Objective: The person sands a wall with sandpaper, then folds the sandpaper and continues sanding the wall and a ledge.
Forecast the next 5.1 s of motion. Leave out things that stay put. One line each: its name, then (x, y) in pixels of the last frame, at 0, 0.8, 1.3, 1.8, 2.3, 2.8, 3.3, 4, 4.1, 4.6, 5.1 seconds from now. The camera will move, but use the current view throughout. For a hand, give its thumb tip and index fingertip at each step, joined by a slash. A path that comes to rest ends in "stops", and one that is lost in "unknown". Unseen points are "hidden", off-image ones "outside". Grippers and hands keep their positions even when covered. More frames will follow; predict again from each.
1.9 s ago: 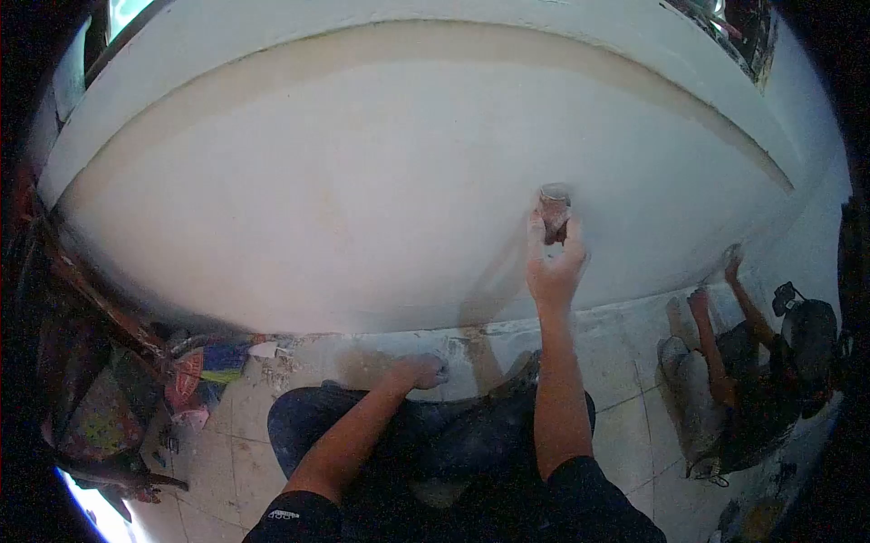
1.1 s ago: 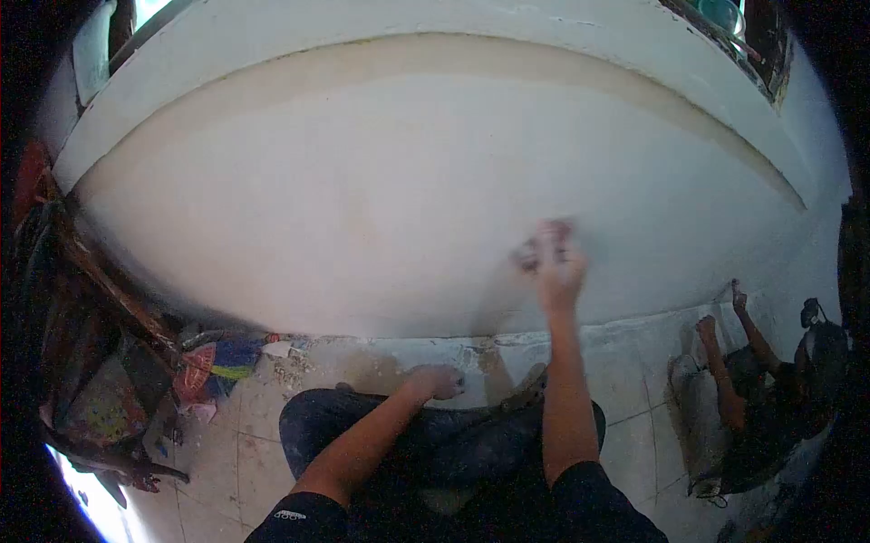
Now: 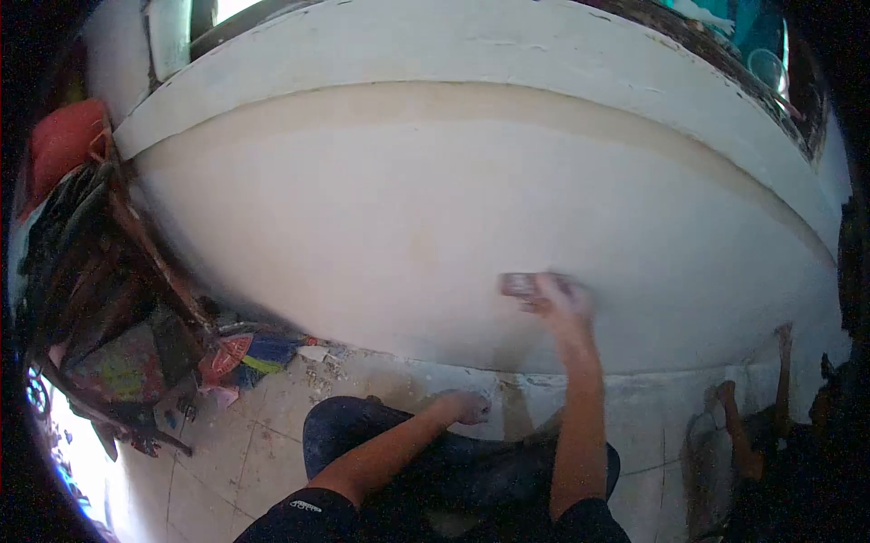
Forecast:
dusty brown sandpaper: (531, 285) (611, 292) (568, 293) (464, 298) (561, 298) (499, 299) (519, 300) (604, 290) (556, 294) (587, 287) (485, 306)
left hand: (486, 415)/(478, 408) (486, 419)/(483, 405) (485, 414)/(485, 404) (482, 415)/(480, 407) (485, 415)/(481, 407) (485, 340)/(467, 314) (514, 340)/(495, 287) (493, 403)/(497, 385) (486, 416)/(490, 398) (480, 421)/(480, 405) (478, 423)/(471, 407)
right hand: (545, 272)/(533, 274) (634, 282)/(608, 275) (598, 296)/(574, 289) (501, 289)/(476, 290) (622, 287)/(584, 289) (561, 283)/(520, 288) (557, 282)/(517, 288) (619, 286)/(598, 273) (566, 288)/(550, 278) (601, 284)/(588, 275) (498, 301)/(492, 297)

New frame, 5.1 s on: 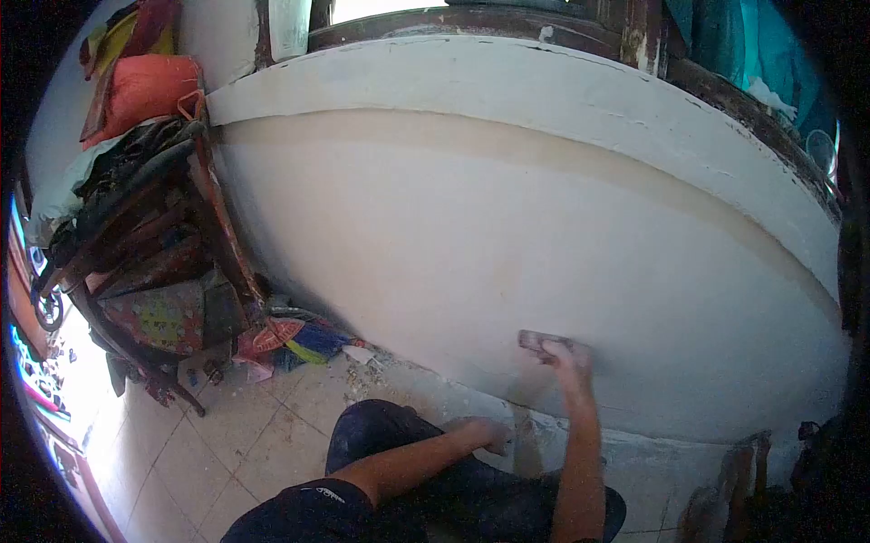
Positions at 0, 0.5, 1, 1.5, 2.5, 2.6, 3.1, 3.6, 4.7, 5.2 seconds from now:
dusty brown sandpaper: (544, 343) (672, 359) (542, 347) (661, 353) (640, 341) (600, 338) (673, 349) (590, 334) (635, 336) (663, 341)
left hand: (504, 452)/(501, 437) (506, 450)/(506, 438) (505, 450)/(508, 431) (504, 451)/(506, 437) (522, 453)/(519, 435) (518, 450)/(517, 433) stops
right hand: (557, 341)/(551, 336) (682, 353)/(672, 344) (551, 339)/(544, 340) (677, 348)/(670, 343) (658, 336)/(647, 332) (620, 330)/(608, 329) (683, 340)/(674, 337) (611, 327)/(602, 326) (651, 332)/(642, 328) (681, 335)/(674, 329)

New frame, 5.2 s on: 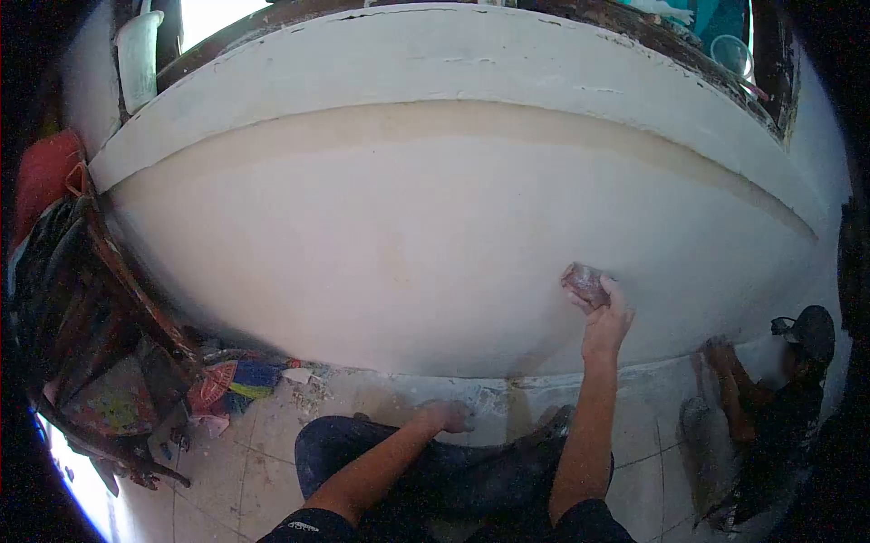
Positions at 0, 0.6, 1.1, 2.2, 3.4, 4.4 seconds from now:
dusty brown sandpaper: (586, 285) (556, 244) (501, 226) (509, 261) (463, 230) (467, 277)
right hand: (605, 274)/(596, 270) (571, 228)/(564, 223) (504, 213)/(499, 218) (499, 251)/(499, 259) (458, 216)/(459, 233) (467, 261)/(474, 273)

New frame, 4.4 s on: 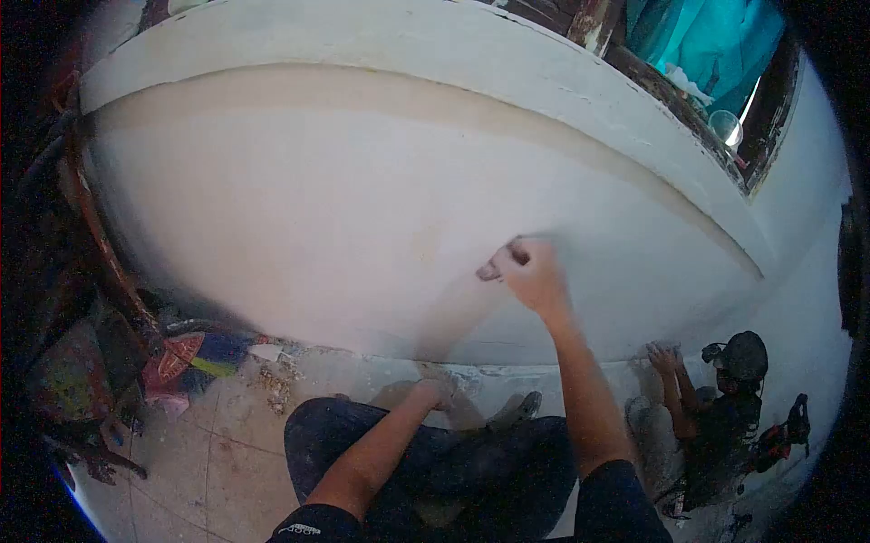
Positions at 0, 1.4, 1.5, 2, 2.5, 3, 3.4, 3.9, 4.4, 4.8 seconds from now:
dusty brown sandpaper: (502, 261) (495, 359) (506, 363) (482, 264) (461, 236) (452, 243) (446, 247) (412, 206) (372, 194) (386, 204)
left hand: (449, 405)/(445, 390) (497, 359)/(488, 338) (507, 359)/(498, 338) (486, 288)/(486, 277) (487, 269)/(481, 226) unknown
right hand: (506, 246)/(507, 258) (516, 356)/(508, 345) (524, 357)/(514, 344) (527, 347)/(526, 318) (517, 348)/(512, 327) (487, 358)/(484, 343) (454, 378)/(454, 368) (443, 389)/(444, 381) stops

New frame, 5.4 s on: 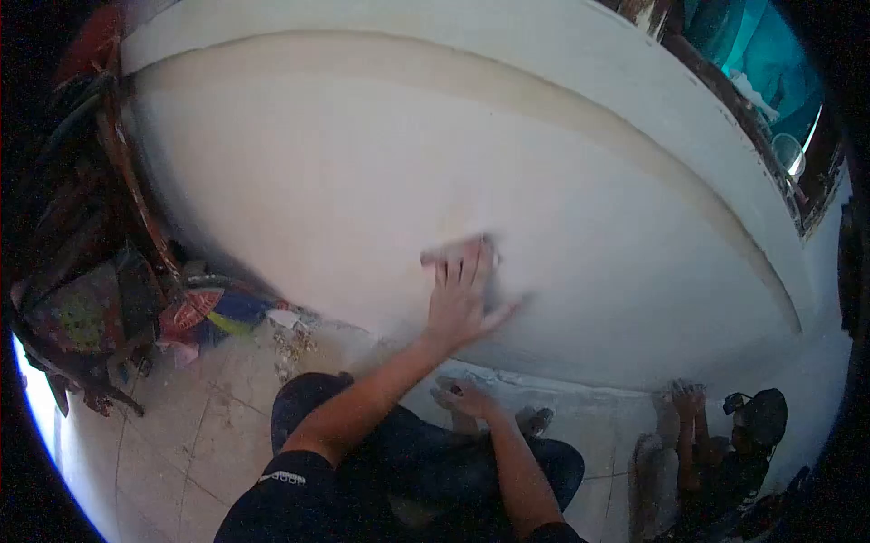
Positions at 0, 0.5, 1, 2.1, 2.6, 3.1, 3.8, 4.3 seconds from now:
dusty brown sandpaper: (462, 257) (440, 207) (464, 266) (433, 219) (450, 231) (423, 193) (466, 225) (440, 196)
left hand: (511, 297)/(476, 239) (509, 266)/(464, 207) (508, 297)/(478, 242) (489, 256)/(450, 199) (500, 277)/(476, 219) (498, 258)/(464, 197) (505, 274)/(495, 219) (508, 263)/(480, 202)

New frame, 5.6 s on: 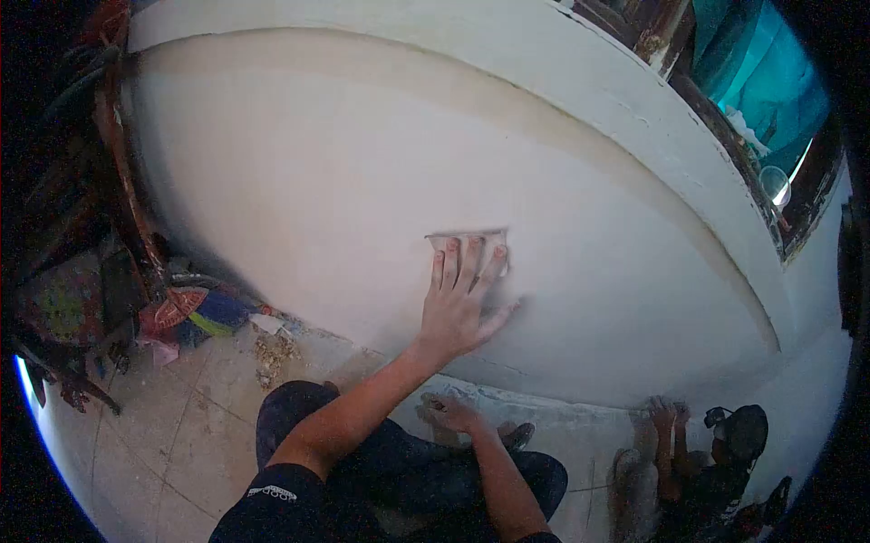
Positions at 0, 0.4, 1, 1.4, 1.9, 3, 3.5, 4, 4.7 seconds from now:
dusty brown sandpaper: (469, 251) (472, 257) (414, 203) (378, 188) (392, 203) (468, 216) (460, 221) (480, 297) (486, 273)
left hand: (507, 293)/(492, 234) (507, 293)/(489, 234) (471, 243)/(442, 188) (458, 238)/(424, 185) (471, 238)/(406, 186) (518, 271)/(484, 210) (510, 278)/(479, 218) (514, 325)/(495, 270) (513, 312)/(498, 265)

